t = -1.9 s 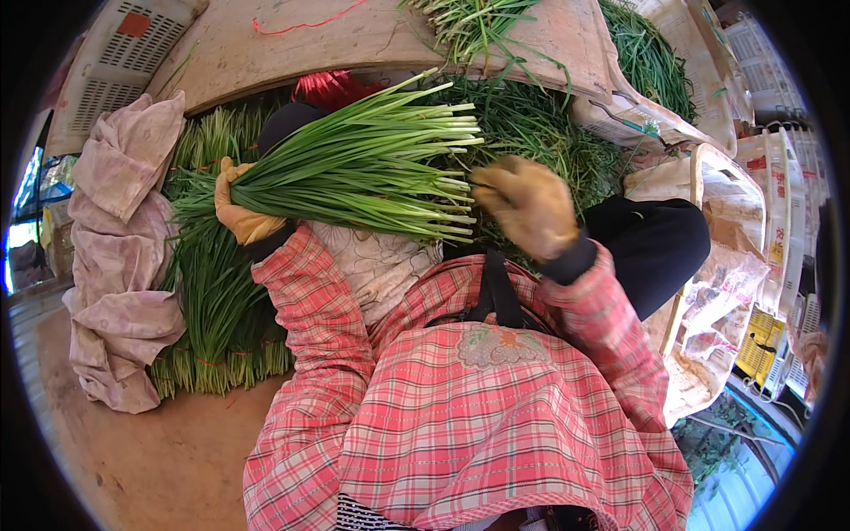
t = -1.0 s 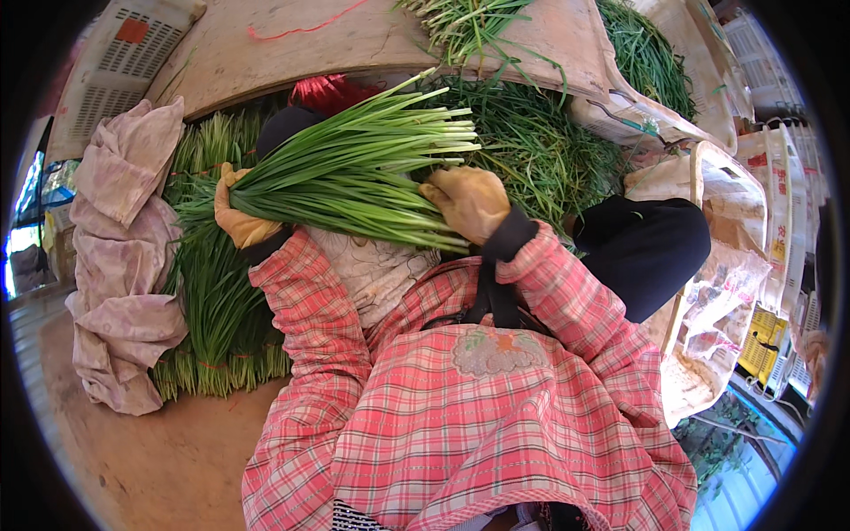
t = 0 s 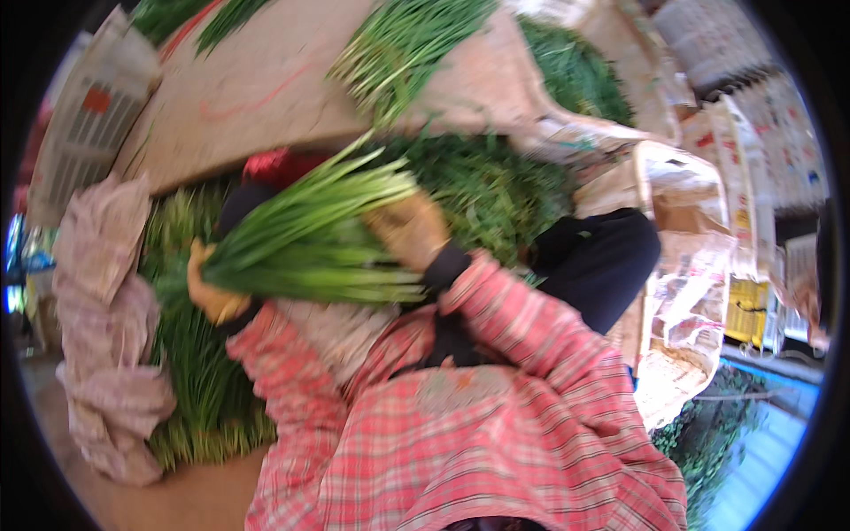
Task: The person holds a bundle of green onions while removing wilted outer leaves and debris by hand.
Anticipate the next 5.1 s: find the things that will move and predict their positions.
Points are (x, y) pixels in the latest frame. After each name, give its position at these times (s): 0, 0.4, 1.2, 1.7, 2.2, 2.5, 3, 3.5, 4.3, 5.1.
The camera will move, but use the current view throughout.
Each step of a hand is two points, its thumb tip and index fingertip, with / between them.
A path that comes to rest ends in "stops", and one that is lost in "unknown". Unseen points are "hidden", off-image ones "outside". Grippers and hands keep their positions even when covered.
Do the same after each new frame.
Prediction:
bundle of green onions: (316, 239) (315, 242) (307, 243) (306, 243) (305, 248) (304, 251) (307, 253) (300, 247) (300, 242) (301, 234)
right hand: (368, 223)/(368, 210) (471, 258)/(472, 236) (381, 227)/(374, 230) (441, 212)/(451, 191) (489, 202)/(496, 192) (410, 211)/(409, 196) (429, 224)/(410, 209) (382, 235)/(396, 199) (468, 213)/(459, 208) (477, 259)/(472, 229)

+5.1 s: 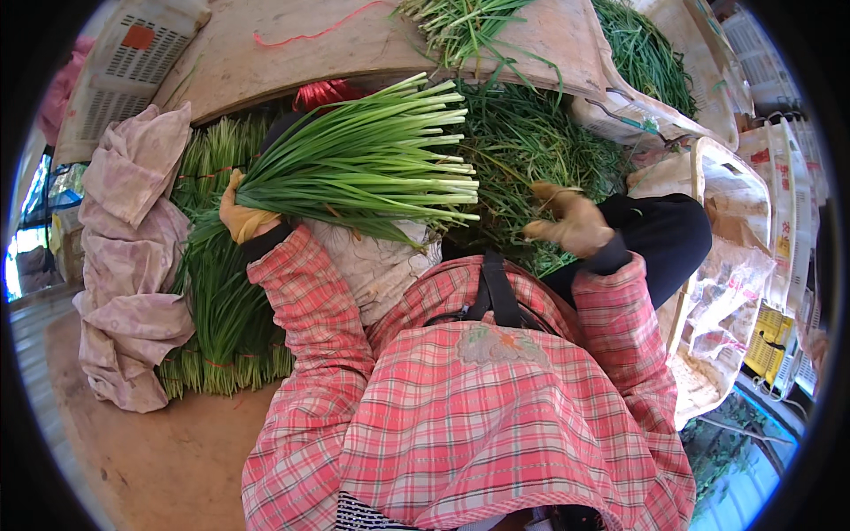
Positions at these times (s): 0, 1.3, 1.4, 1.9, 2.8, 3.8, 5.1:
bundle of green onions: (348, 167) (337, 153) (333, 156) (340, 165) (328, 166) (325, 166) (322, 183)
left hand: (231, 181)/(237, 171) (239, 134)/(249, 124) (229, 151)/(241, 138) (234, 170)/(246, 155) (223, 193)/(232, 178) (226, 191)/(235, 183) (225, 192)/(230, 186)
right hand: (530, 217)/(528, 188) (476, 150)/(492, 133) (452, 152)/(458, 145) (514, 157)/(521, 130) (454, 164)/(451, 170) (405, 202)/(390, 186) (426, 204)/(438, 189)

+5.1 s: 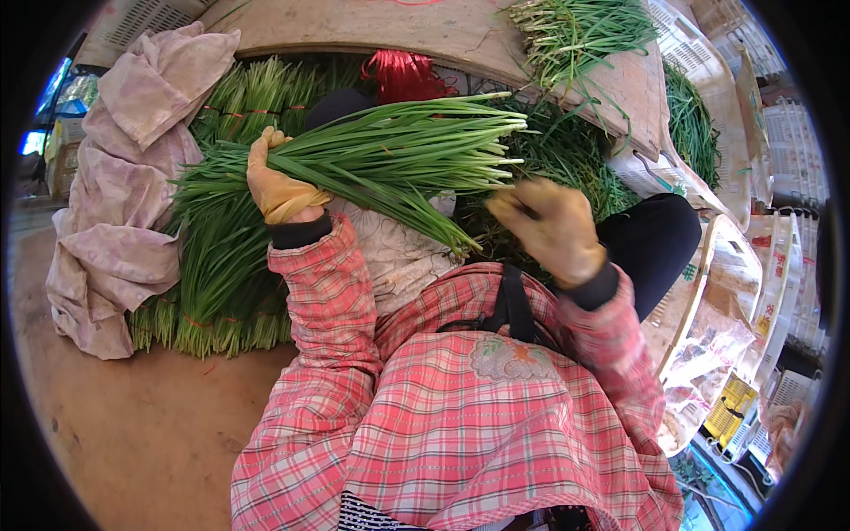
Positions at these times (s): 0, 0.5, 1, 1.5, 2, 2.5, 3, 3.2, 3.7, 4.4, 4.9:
bundle of green onions: (372, 157) (360, 163) (356, 162) (355, 158) (366, 161) (350, 156) (352, 154) (350, 161) (355, 154) (365, 154) (364, 151)
left hand: (262, 136)/(268, 131) (271, 125)/(278, 120) (281, 117)/(293, 108) (246, 128)/(262, 113) (253, 149)/(270, 136) (243, 151)/(260, 134) (250, 146)/(267, 128) (249, 155)/(265, 138) (249, 154)/(264, 138) (249, 170)/(266, 158) (253, 173)/(268, 164)
right hand: (494, 211)/(505, 199) (492, 136)/(489, 130) (468, 85)/(457, 90) (470, 132)/(471, 125) (554, 135)/(555, 131) (399, 146)/(398, 136) (389, 149)/(393, 139) (469, 130)/(457, 141) (392, 157)/(395, 148) (525, 193)/(523, 202) (570, 171)/(568, 176)

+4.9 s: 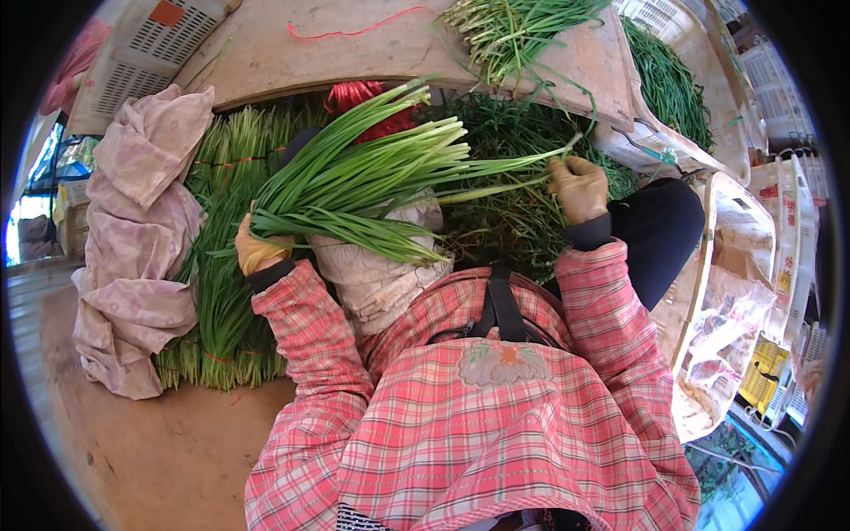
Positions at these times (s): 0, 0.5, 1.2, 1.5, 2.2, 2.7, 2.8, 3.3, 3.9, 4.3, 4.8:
bundle of green onions: (348, 179) (352, 181) (344, 213) (337, 225) (341, 231) (334, 226) (316, 221) (320, 212) (345, 178) stops
few loose green onion stalks: (502, 173) (582, 168) (751, 150) (349, 172) hidden hidden hidden hidden hidden hidden hidden
left hand: (249, 217)/(262, 206) (260, 211)/(269, 199) (229, 200)/(236, 201) (230, 200)/(237, 189) (227, 213)/(230, 211) (217, 199)/(223, 188) (217, 195)/(224, 184) (224, 181)/(236, 160) (241, 201)/(250, 188) (257, 215)/(267, 203) (253, 215)/(264, 203)
right hand: (541, 161)/(541, 166) (646, 163)/(631, 164) unknown

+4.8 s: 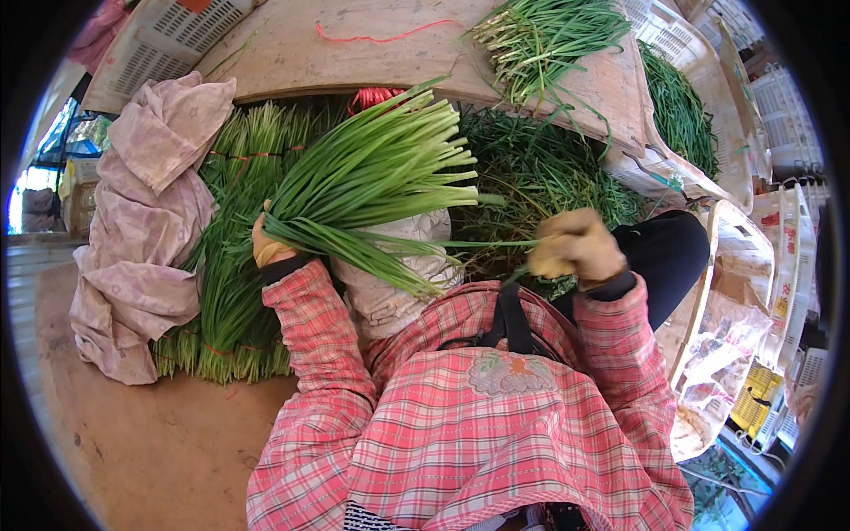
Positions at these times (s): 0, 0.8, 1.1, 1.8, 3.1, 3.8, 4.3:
bundle of green onions: (361, 177) (331, 185) (337, 186) (336, 187) (472, 100) (562, 144) (376, 206)
left hand: (266, 208)/(279, 197) (246, 209)/(260, 202) (250, 201)/(265, 198) (240, 203)/(253, 194) (514, 30)/outside (483, 313)/(509, 193) (403, 275)/(415, 251)
right hand: (549, 235)/(540, 251) (510, 236)/(507, 232) (429, 288)/(429, 251) (572, 227)/(575, 223) (416, 165)/(427, 79) (540, 142)/(529, 109) (406, 233)/(407, 186)

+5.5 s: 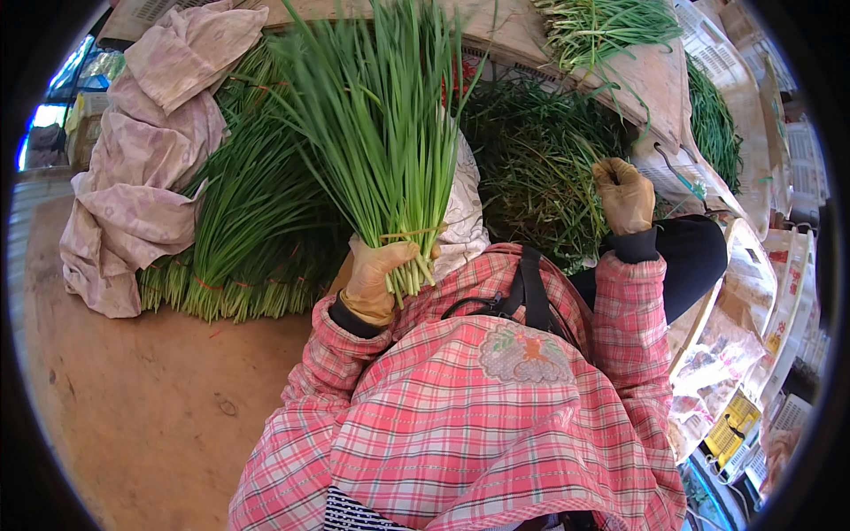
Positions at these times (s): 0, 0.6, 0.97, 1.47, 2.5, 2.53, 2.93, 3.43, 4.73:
bundle of green onions: (388, 146) (388, 152) (389, 160) (393, 158) (390, 153) (390, 154) (391, 155) (394, 163) (396, 167)
left hand: (412, 248)/(425, 215) (381, 229)/(409, 210) (395, 216)/(428, 212) (400, 213)/(431, 217) (417, 250)/(430, 215) (416, 250)/(430, 212) (427, 250)/(429, 222) (418, 259)/(436, 224) (407, 265)/(434, 227)
right hand: (595, 169)/(596, 161) (426, 245)/(418, 220) (473, 288)/(466, 284) (527, 237)/(531, 229) (420, 230)/(425, 185) (420, 231)/(424, 184) (416, 223)/(418, 191) (479, 182)/(474, 180) (451, 208)/(450, 192)

